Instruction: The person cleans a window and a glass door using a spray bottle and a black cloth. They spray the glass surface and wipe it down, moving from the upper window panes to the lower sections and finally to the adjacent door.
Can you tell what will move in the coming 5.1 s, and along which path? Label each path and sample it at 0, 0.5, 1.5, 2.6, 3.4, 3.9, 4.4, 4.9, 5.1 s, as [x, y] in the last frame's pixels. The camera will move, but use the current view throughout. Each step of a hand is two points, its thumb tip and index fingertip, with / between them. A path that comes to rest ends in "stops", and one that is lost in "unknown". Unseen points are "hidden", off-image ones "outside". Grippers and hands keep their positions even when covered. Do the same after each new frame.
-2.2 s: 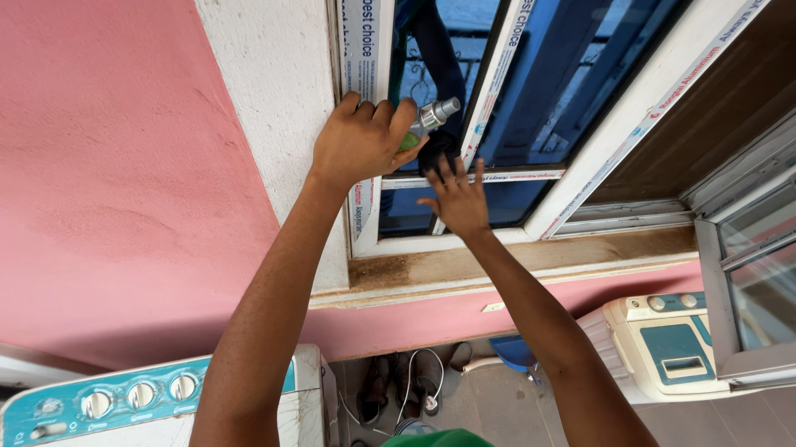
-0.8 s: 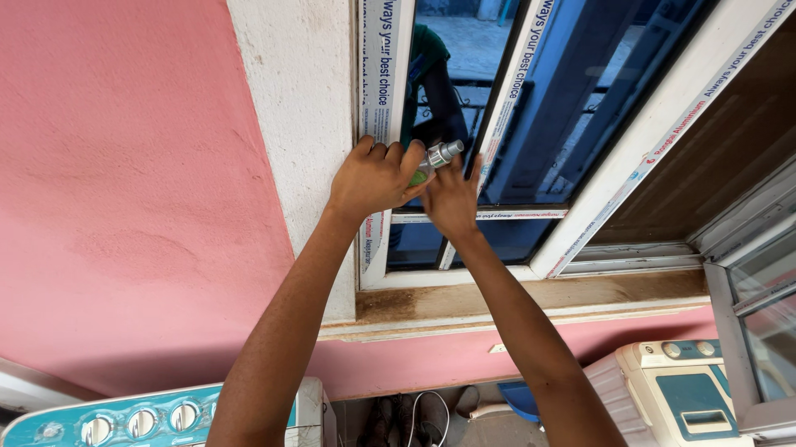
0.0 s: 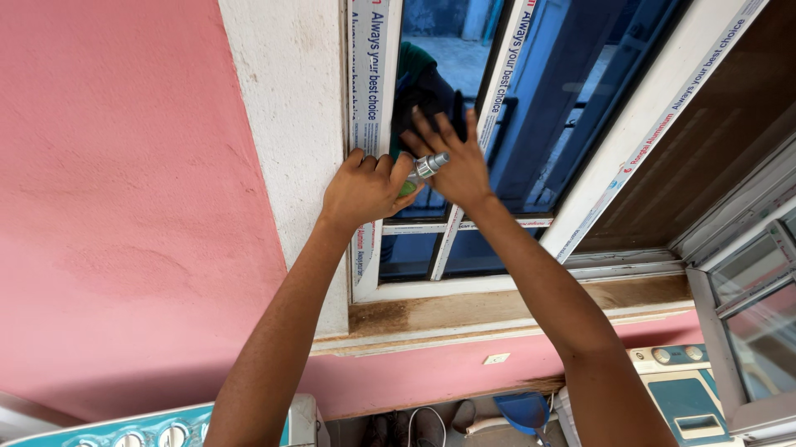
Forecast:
small spray bottle with green liquid: [417, 175] [414, 176] [417, 173] [425, 53] [411, 51] [402, 57] stops
black cloth: [429, 129] [453, 59] outside outside outside outside outside [509, 82] [529, 36]
left hand: [420, 184]/[396, 167] [416, 184]/[394, 167] [422, 183]/[401, 155] [433, 69]/[405, 31] [424, 66]/[395, 44] [417, 66]/[386, 51] [417, 64]/[385, 45] [414, 71]/[382, 51] [410, 64]/[376, 47]
right hand: [412, 157]/[409, 123] [417, 124]/[433, 80] [420, 36]/outside [486, 10]/outside outside outside outside [504, 99]/[483, 90] [515, 69]/[497, 54]

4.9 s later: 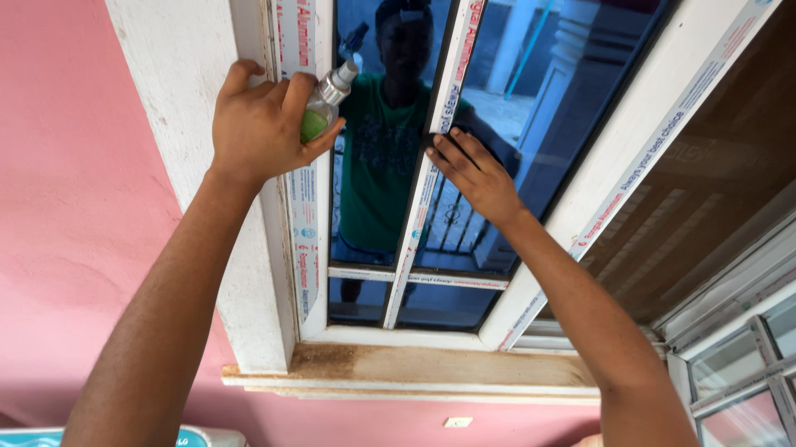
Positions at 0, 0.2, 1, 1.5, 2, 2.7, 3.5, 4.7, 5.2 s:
small spray bottle with green liquid: [323, 108] [322, 102] [321, 112] [394, 246] [379, 272] [387, 273] [383, 273] [419, 328] [410, 349]
black cloth: [455, 139] [473, 96] [449, 193] [436, 227] [503, 186] [532, 191] [436, 244] [470, 387] [470, 374]
left hand: [341, 118]/[304, 95] [338, 111]/[298, 91] [327, 118]/[308, 87] [402, 258]/[385, 234] [382, 285]/[374, 260] [385, 282]/[377, 261] [387, 279]/[377, 260] [425, 329]/[423, 302] [411, 347]/[408, 321]
right hand: [452, 155]/[425, 143] [462, 127]/[437, 110] [455, 217]/[438, 209] [431, 247]/[420, 240] [495, 208]/[501, 193] [532, 214]/[526, 199] [432, 260]/[431, 246] [473, 390]/[479, 383] [474, 373]/[479, 366]

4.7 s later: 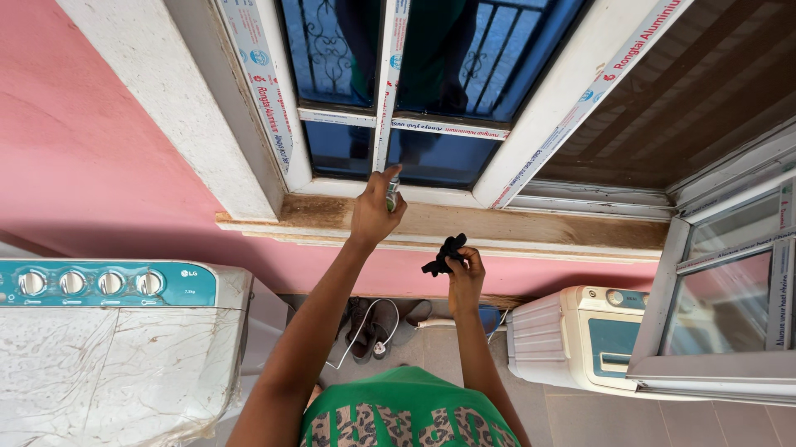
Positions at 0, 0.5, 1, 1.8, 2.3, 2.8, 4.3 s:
small spray bottle with green liquid: [392, 192] [380, 213] [352, 219] [349, 192] [350, 197] [348, 206] [261, 213]
black cloth: [445, 256] [447, 243] [443, 149] [445, 148] [460, 158] [403, 157] [307, 137]
left hand: [399, 194]/[396, 165] [384, 212]/[378, 184] [369, 230]/[335, 184] [352, 209]/[350, 175] [351, 214]/[354, 183] [347, 219]/[351, 193] [261, 228]/[265, 195]
right hand: [448, 258]/[455, 252] [450, 243]/[457, 236] [431, 152]/[435, 144] [432, 148]/[437, 139] [450, 165]/[454, 157] [407, 159]/[417, 162] [300, 154]/[294, 145]

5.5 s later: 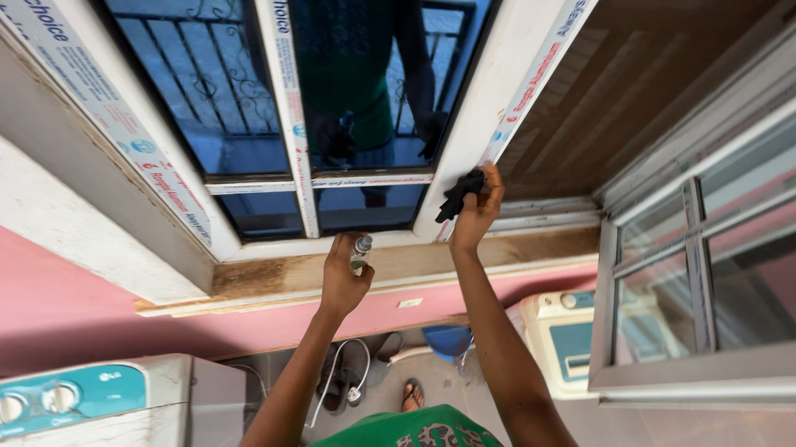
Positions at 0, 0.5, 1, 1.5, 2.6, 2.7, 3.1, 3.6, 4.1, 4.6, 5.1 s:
small spray bottle with green liquid: [359, 252] [450, 183] [463, 243] outside hidden hidden [381, 323] [386, 331] [410, 335] [418, 337] [433, 325]
black cloth: [460, 195] [482, 199] [477, 258] [419, 438] [433, 303] [432, 288] [431, 288] [440, 288] [422, 299] [321, 284] [357, 310]
white-framed glass window sash: [286, 62] [306, 78] [314, 128] [268, 298] [285, 358] [304, 348] [310, 325] [309, 335] [318, 343] [342, 326] [365, 299]
left hand: [364, 265]/[363, 236] [469, 184]/[448, 160] [493, 234]/[448, 209] [391, 430]/outside [397, 314]/[381, 289] [398, 320]/[384, 290] [393, 334]/[384, 299] [392, 336]/[382, 303] [417, 343]/[396, 318] [421, 336]/[406, 331] [433, 321]/[422, 324]
right hand: [467, 197]/[484, 167] [489, 187]/[487, 171] [483, 248]/[473, 241] [406, 424]/[360, 418] [420, 286]/[399, 286] [421, 273]/[400, 271] [419, 272]/[402, 272] [431, 272]/[413, 271] [417, 279]/[404, 276] [322, 278]/[315, 265] [365, 322]/[361, 320]

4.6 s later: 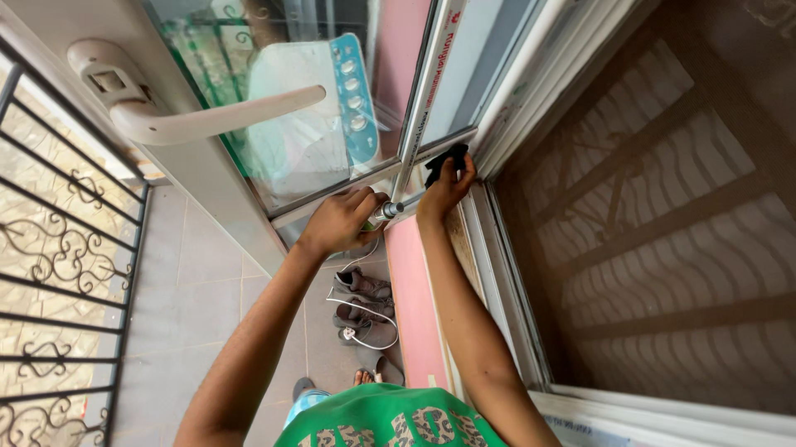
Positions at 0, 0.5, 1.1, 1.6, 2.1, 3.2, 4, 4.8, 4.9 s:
black cloth: [446, 163] [422, 197] [445, 178] [454, 169] [414, 204] [457, 172] [430, 202] [417, 185] [436, 175]
right hand: [451, 161]/[464, 155] [412, 206]/[413, 200] [441, 175]/[454, 172] [453, 168]/[456, 164] [416, 200]/[425, 196] [458, 167]/[469, 162] [431, 203]/[433, 198] [419, 174]/[431, 170] [435, 166]/[449, 159]

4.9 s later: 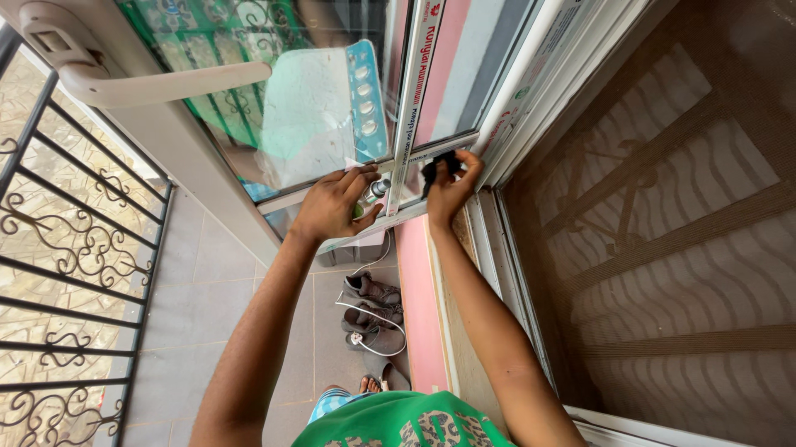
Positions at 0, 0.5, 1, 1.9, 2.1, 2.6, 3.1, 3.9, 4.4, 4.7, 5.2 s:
black cloth: [440, 170] [440, 189] [415, 189] [409, 195] [425, 179] [461, 58] [461, 112] [443, 147] [499, 35] [435, 106] [438, 149]
white-framed glass window sash: [361, 75] [360, 79] [364, 75] [360, 72] [359, 66] [366, 45] [367, 46] [364, 57] [363, 58] [361, 60] [369, 63]
left hand: [380, 204]/[375, 176] [380, 201]/[377, 174] [380, 205]/[378, 177] [380, 207]/[376, 178] [378, 205]/[375, 179] [381, 208]/[376, 178] [380, 210]/[377, 176] [377, 215]/[373, 182] [377, 217]/[372, 186] [377, 215]/[373, 183] [417, 151]/[423, 96]
right hand: [440, 161]/[454, 154] [451, 178]/[463, 180] [425, 179]/[433, 181] [409, 196]/[417, 187] [430, 176]/[442, 169] [457, 58]/[467, 44] [461, 114]/[461, 101] [443, 147]/[454, 135] [498, 34]/[508, 15] [431, 107]/[436, 94] [432, 152]/[438, 138]

